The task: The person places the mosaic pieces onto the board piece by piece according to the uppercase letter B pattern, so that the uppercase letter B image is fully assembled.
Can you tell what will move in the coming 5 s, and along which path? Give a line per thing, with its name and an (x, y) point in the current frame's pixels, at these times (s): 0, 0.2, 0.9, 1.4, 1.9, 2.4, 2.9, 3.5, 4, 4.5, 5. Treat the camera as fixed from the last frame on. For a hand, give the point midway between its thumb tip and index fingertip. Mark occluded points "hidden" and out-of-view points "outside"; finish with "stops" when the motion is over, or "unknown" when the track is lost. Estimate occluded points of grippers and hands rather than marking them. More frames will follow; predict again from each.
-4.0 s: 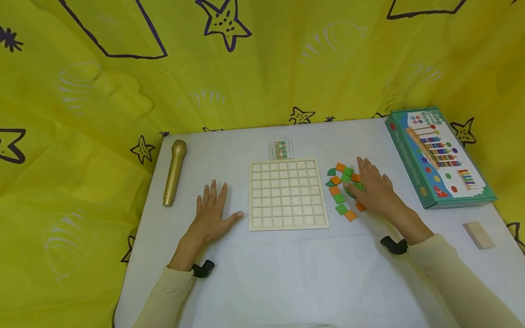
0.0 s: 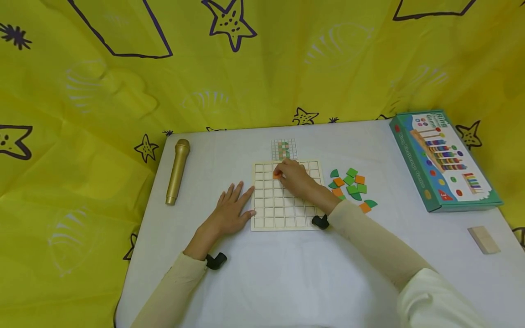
light green square tile: (352, 172) (352, 172) (352, 172) (351, 172) (351, 169) (350, 167) (344, 165) (307, 168) (293, 172) (288, 174) (286, 175)
right hand: (279, 177) (279, 177) (307, 169) (351, 167) (357, 169) (354, 167) (347, 164) (310, 167) (295, 172) (291, 175) (290, 175)

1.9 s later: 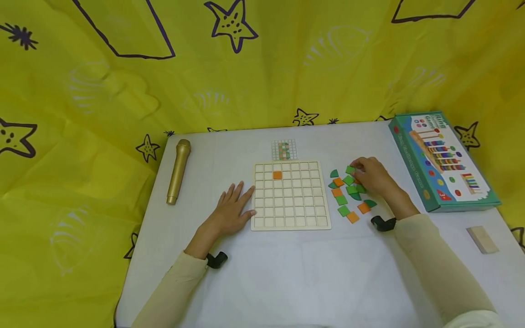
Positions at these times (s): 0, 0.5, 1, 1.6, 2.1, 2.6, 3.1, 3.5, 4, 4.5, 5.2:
light green square tile: (350, 169) (349, 167) (343, 166) (307, 169) (293, 172) (289, 174) stops
right hand: (357, 169) (353, 168) (347, 165) (310, 167) (295, 172) (291, 175) (290, 175) (293, 176) (325, 171) (335, 172) (346, 163)

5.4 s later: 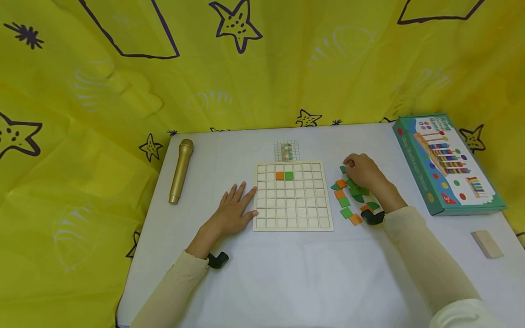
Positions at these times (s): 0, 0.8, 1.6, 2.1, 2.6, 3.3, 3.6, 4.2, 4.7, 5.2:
dark green quarter-circle tile: (343, 169) (340, 168) (336, 166) (335, 166) (324, 166) (301, 175) stops
right hand: (350, 166) (346, 168) (342, 165) (340, 166) (327, 166) (302, 175) (300, 175) (305, 179) (344, 176) (351, 176)

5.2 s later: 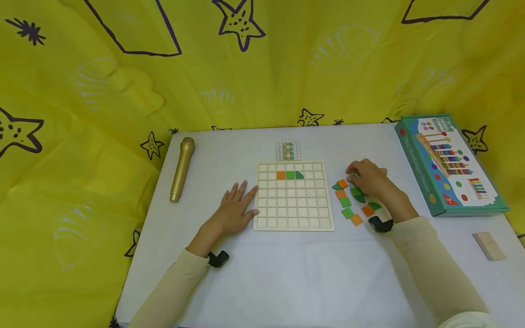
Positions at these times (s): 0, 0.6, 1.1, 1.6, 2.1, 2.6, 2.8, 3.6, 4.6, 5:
light green square tile: hidden (353, 175) (349, 173) (340, 170) (307, 176) (286, 183) (284, 184) stops
right hand: (353, 176) (354, 174) (354, 173) (343, 169) (310, 176) (288, 185) (286, 186) (296, 183) (367, 175) (366, 176)

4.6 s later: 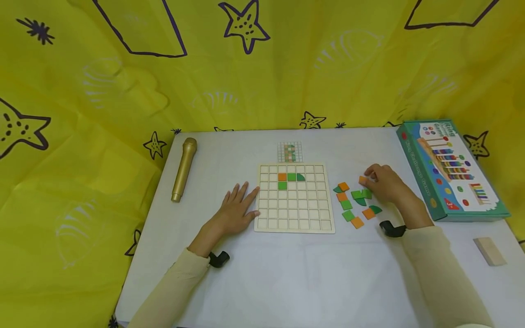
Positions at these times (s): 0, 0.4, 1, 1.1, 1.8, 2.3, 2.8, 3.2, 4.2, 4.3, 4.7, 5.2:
orange square tile: (363, 180) (363, 179) (355, 176) (350, 175) (309, 182) (301, 185) stops
orange square tile: (344, 187) (344, 187) (344, 187) (344, 187) (344, 187) (344, 187) (344, 187) (344, 185) (346, 180) (346, 180) (343, 179) (332, 175)
right hand: (368, 178) (367, 179) (357, 176) (353, 175) (311, 183) (306, 188) (306, 187) (330, 179) (351, 180) (351, 180) (348, 178) (337, 174)

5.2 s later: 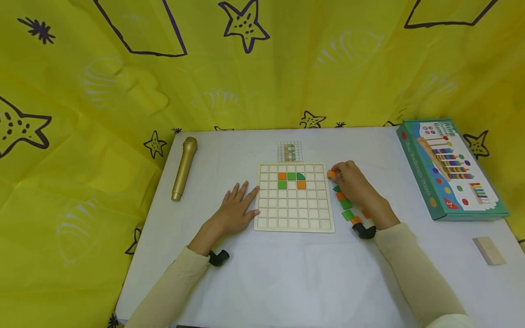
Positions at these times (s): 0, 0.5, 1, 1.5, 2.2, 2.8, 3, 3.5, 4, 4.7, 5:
orange square tile: (332, 174) (302, 183) (285, 192) stops
light green square tile: (366, 193) (366, 193) (366, 193) (366, 193) (366, 193) (366, 192) (366, 190) (365, 188) (350, 180) (298, 192) (293, 193)
right hand: (337, 174) (307, 184) (289, 194) (286, 196) (331, 187) (370, 191) (371, 191) (369, 188) (354, 180) (301, 193) (296, 197)

